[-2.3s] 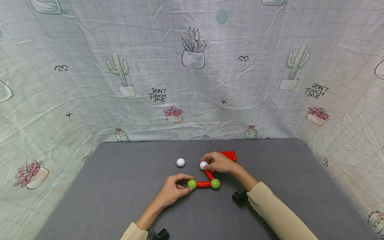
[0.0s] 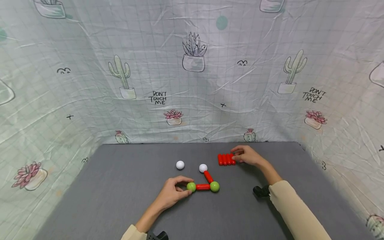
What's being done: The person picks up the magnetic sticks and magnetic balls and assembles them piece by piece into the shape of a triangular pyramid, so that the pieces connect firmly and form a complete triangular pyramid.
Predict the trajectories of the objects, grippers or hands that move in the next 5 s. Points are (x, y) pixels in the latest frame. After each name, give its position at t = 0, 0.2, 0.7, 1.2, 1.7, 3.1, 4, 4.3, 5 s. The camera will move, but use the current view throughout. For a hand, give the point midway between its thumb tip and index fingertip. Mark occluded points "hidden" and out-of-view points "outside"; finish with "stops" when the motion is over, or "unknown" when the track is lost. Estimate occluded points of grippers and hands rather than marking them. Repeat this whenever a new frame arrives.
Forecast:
red magnetic stick: (233, 159) (233, 160) (233, 159) (235, 160) (236, 158) (207, 166) (197, 175) stops
right hand: (231, 155) (231, 156) (231, 157) (233, 155) (234, 153) (204, 162) (195, 171) (195, 171) (206, 167)

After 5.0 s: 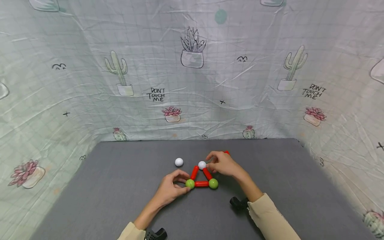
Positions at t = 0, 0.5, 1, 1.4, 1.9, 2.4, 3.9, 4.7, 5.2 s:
right hand: (205, 165) (206, 172) (206, 170) (206, 170) (206, 171) (206, 173) (209, 167) (228, 149) (227, 154)

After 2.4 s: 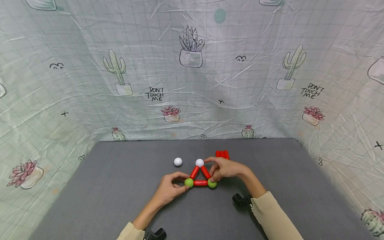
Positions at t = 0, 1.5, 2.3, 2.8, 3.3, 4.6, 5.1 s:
red magnetic stick: (227, 155) (227, 155) (227, 155) (227, 155) (228, 155) (220, 166) (213, 172)
right hand: (205, 172) (208, 167) (227, 149) (226, 153) (226, 155) (219, 163) (211, 171)

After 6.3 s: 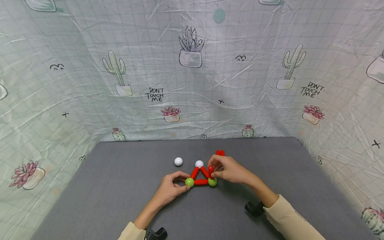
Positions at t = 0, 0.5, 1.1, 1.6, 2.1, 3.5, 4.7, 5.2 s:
red magnetic stick: (223, 153) (223, 153) (223, 153) (222, 156) (224, 156) (217, 150) (200, 158) (200, 159)
right hand: (210, 173) (212, 171) (221, 154) (221, 152) (222, 154) (215, 148) (198, 157) (197, 160)

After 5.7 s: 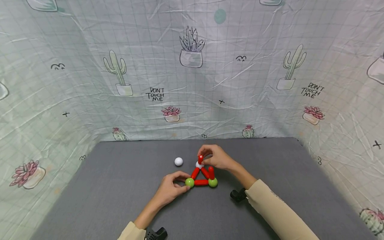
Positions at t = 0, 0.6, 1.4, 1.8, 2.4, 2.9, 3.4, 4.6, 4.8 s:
red magnetic stick: hidden hidden (219, 156) (219, 156) (217, 155) (209, 156) (200, 166) (194, 174) (194, 174)
right hand: (198, 160) (200, 158) (217, 152) (216, 155) (215, 154) (207, 154) (197, 165) (192, 174) (193, 173)

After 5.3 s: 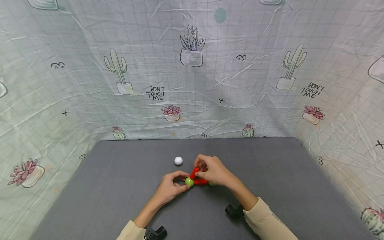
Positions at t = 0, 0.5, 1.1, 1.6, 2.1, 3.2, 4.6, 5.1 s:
white magnetic ball: (178, 161) (178, 161) (178, 161) (178, 161) (178, 161) (194, 155) (200, 151) (200, 154)
right hand: (194, 172) (195, 171) (207, 154) (196, 149) (183, 156) (191, 156) (196, 151) (197, 154)

